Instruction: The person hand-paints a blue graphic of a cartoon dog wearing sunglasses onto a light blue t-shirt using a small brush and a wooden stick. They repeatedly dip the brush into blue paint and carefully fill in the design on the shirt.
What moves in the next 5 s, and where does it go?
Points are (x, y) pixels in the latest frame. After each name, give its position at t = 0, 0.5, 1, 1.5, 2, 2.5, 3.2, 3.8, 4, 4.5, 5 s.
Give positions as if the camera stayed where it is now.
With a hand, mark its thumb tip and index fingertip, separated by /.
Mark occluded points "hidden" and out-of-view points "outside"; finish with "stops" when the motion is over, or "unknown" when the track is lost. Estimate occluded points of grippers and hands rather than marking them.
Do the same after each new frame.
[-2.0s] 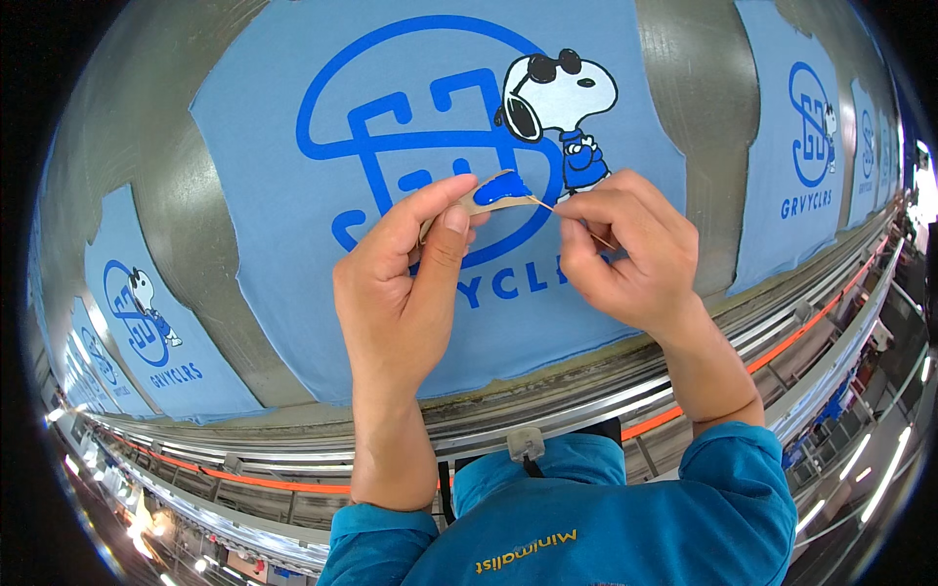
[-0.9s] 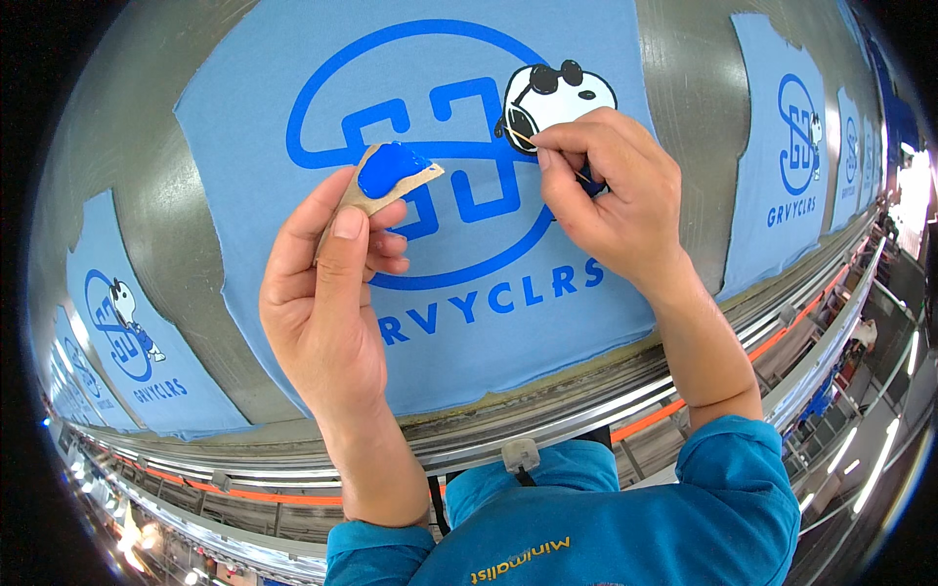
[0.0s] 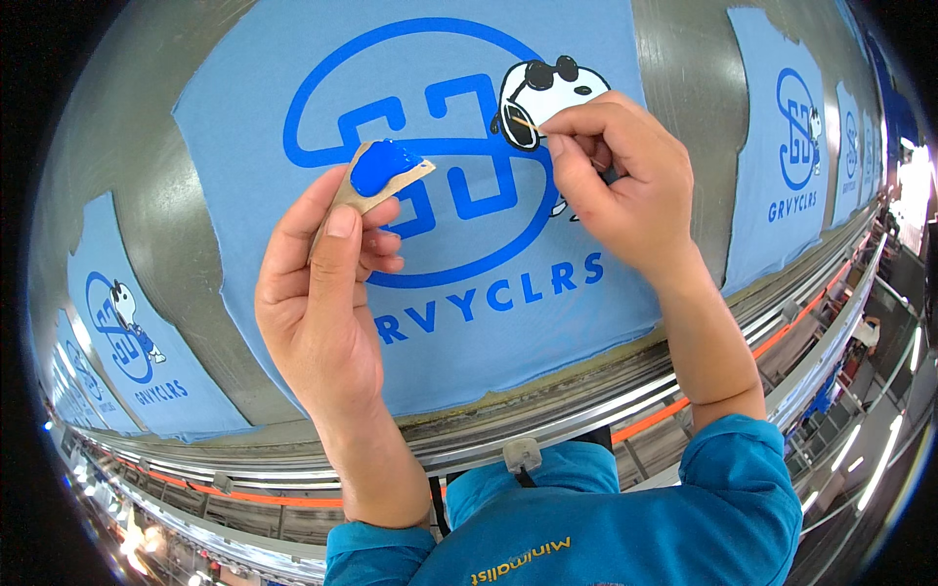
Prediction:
cardboard scrap with blue paint: (378, 176) (381, 175) (379, 175) (377, 174) (376, 174) (378, 174) (380, 173) (386, 171) (340, 178) (339, 168) (342, 162)
thin wooden stick: (548, 136) (546, 141) (546, 142) (547, 145) (549, 149) (551, 152) (528, 167) (468, 390) (467, 402) (526, 185) (496, 186)
right hand: (559, 147)/(556, 137) (553, 151)/(551, 141) (553, 151)/(548, 142) (554, 152)/(549, 143) (556, 155)/(551, 144) (559, 157)/(554, 146) (527, 161)/(533, 154) (472, 353)/(471, 352) (478, 373)/(472, 367) (528, 176)/(532, 170) (509, 179)/(507, 173)

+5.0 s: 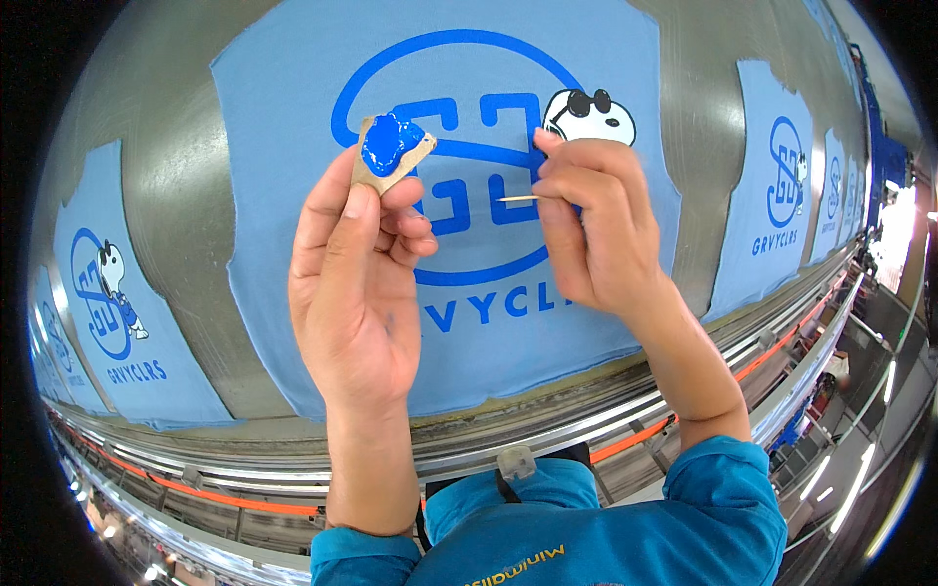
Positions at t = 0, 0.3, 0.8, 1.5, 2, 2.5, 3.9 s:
cardboard scrap with blue paint: (388, 152) (434, 166) (383, 170) (345, 173) (347, 172) (350, 172) (520, 228)
thin wooden stick: (525, 198) (501, 368) (639, 182) (611, 186) (610, 184) (609, 186) (576, 245)
left hand: (335, 203)/(355, 141) (373, 209)/(388, 152) (345, 215)/(361, 154) (325, 216)/(343, 152) (325, 215)/(344, 152) (327, 217)/(349, 153) (488, 236)/(491, 208)
right hand: (534, 193)/(539, 187) (504, 340)/(504, 337) (639, 193)/(639, 184) (614, 191)/(616, 182) (613, 195)/(615, 184) (612, 196)/(613, 184) (585, 254)/(583, 239)

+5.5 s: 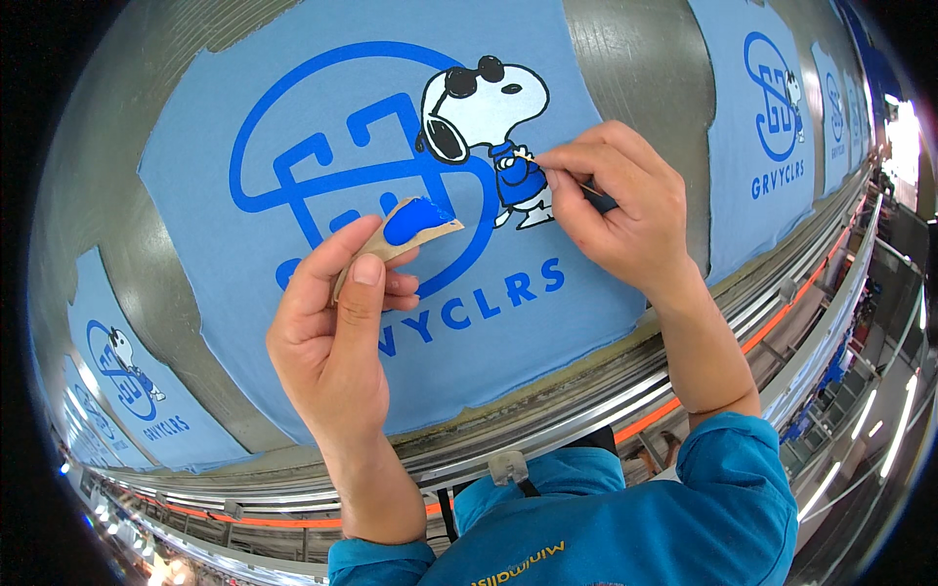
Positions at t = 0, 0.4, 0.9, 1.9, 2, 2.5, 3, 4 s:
cardboard scrap with blue paint: (407, 231) (408, 231) (409, 231) (403, 231) (402, 231) (404, 232) (405, 232) (445, 237)
thin wooden stick: (550, 167) (550, 165) (550, 172) (560, 169) (560, 169) (561, 170) (562, 171) (540, 233)
right hand: (557, 174)/(551, 163) (557, 174)/(551, 161) (557, 175)/(552, 163) (573, 176)/(560, 166) (571, 176)/(559, 166) (573, 171)/(558, 162) (573, 174)/(558, 165) (556, 236)/(543, 223)

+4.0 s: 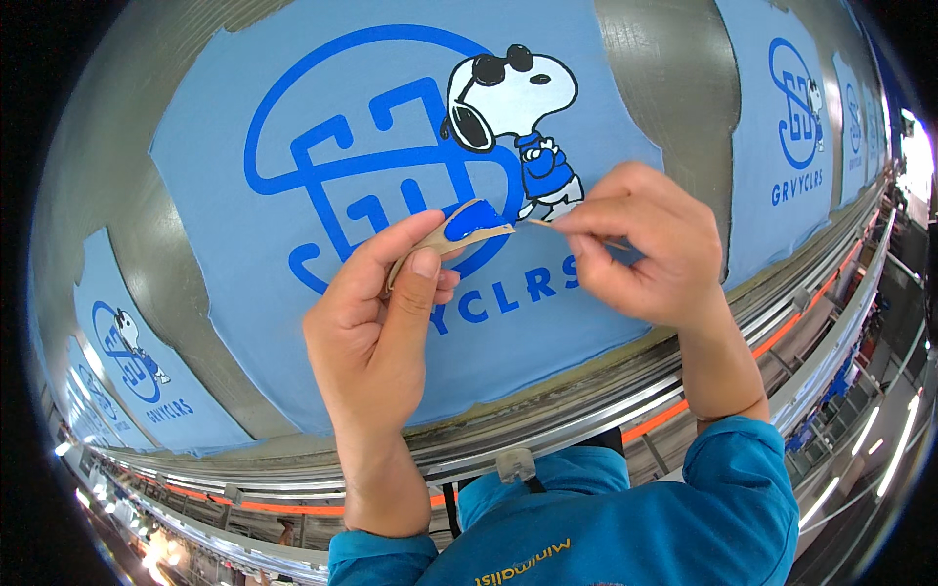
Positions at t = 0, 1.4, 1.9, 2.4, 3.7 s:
cardboard scrap with blue paint: (466, 229) (445, 227) (448, 226) hidden (448, 229)
thin wooden stick: (563, 229) (585, 176) stops
left hand: (426, 251)/(426, 213) (402, 253)/(398, 210) (405, 253)/(401, 210) unknown
right hand: (578, 232)/(566, 218) (599, 183)/(587, 171) stops

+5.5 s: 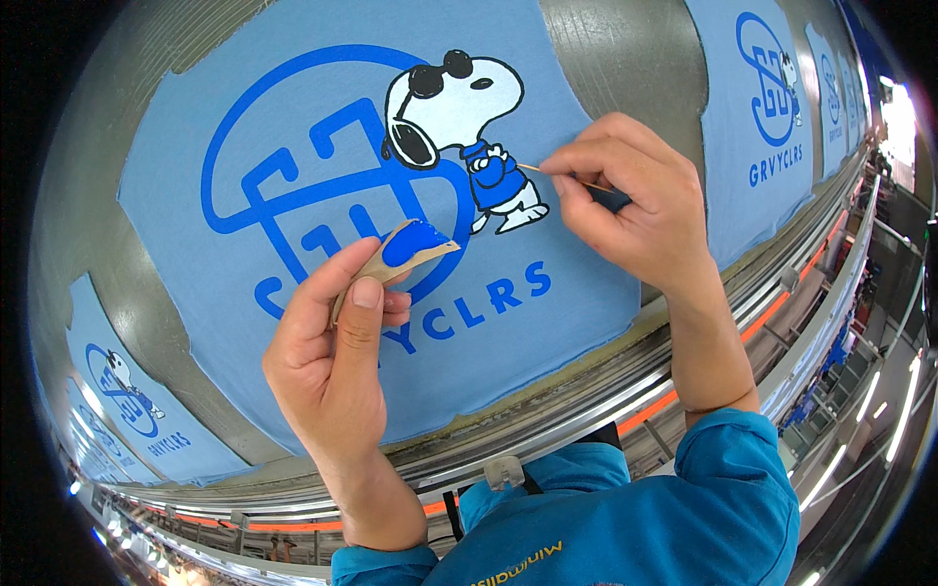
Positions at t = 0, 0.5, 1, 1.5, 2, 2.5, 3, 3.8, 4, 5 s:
thin wooden stick: (555, 174) (559, 172) (555, 174) (544, 174) (543, 178) (565, 179) (561, 182) (561, 190) (561, 188) (539, 246)
right hand: (569, 179)/(554, 166) (571, 180)/(555, 166) (568, 180)/(556, 169) (559, 180)/(545, 171) (557, 182)/(545, 172) (577, 183)/(566, 174) (573, 186)/(560, 174) (573, 196)/(564, 184) (572, 197)/(565, 185) (552, 247)/(541, 234)

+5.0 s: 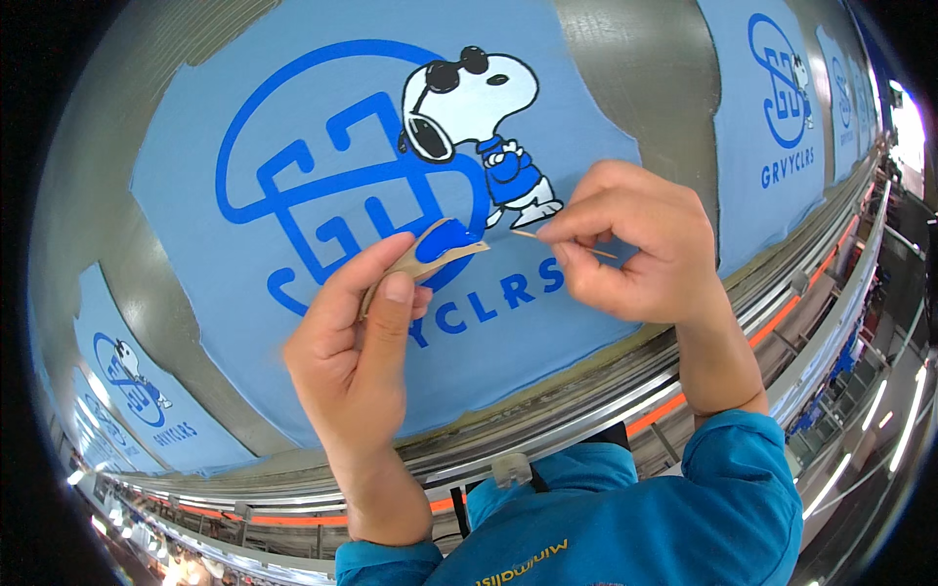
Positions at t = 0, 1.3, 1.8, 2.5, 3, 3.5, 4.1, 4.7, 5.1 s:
cardboard scrap with blue paint: (437, 251) (451, 257) (450, 258) (449, 258) (451, 258) (450, 257) (454, 254) (466, 252) (402, 242)
thin wooden stick: (553, 242) (581, 188) (575, 187) (577, 187) (579, 188) (575, 184) (577, 187) (590, 143) hidden
left hand: (398, 275)/(395, 238) (417, 280)/(410, 243) (413, 281)/(408, 245) (417, 282)/(409, 244) (416, 282)/(410, 244) (413, 282)/(408, 245) (418, 281)/(413, 243) (430, 271)/(432, 236) (359, 269)/(369, 217)
right hand: (566, 244)/(555, 231) (594, 193)/(583, 183) (588, 192)/(581, 182) (588, 192)/(580, 183) (588, 194)/(582, 183) (585, 192)/(579, 182) (590, 193)/(584, 182) (595, 156)/(590, 138) (654, 109)/(637, 99)

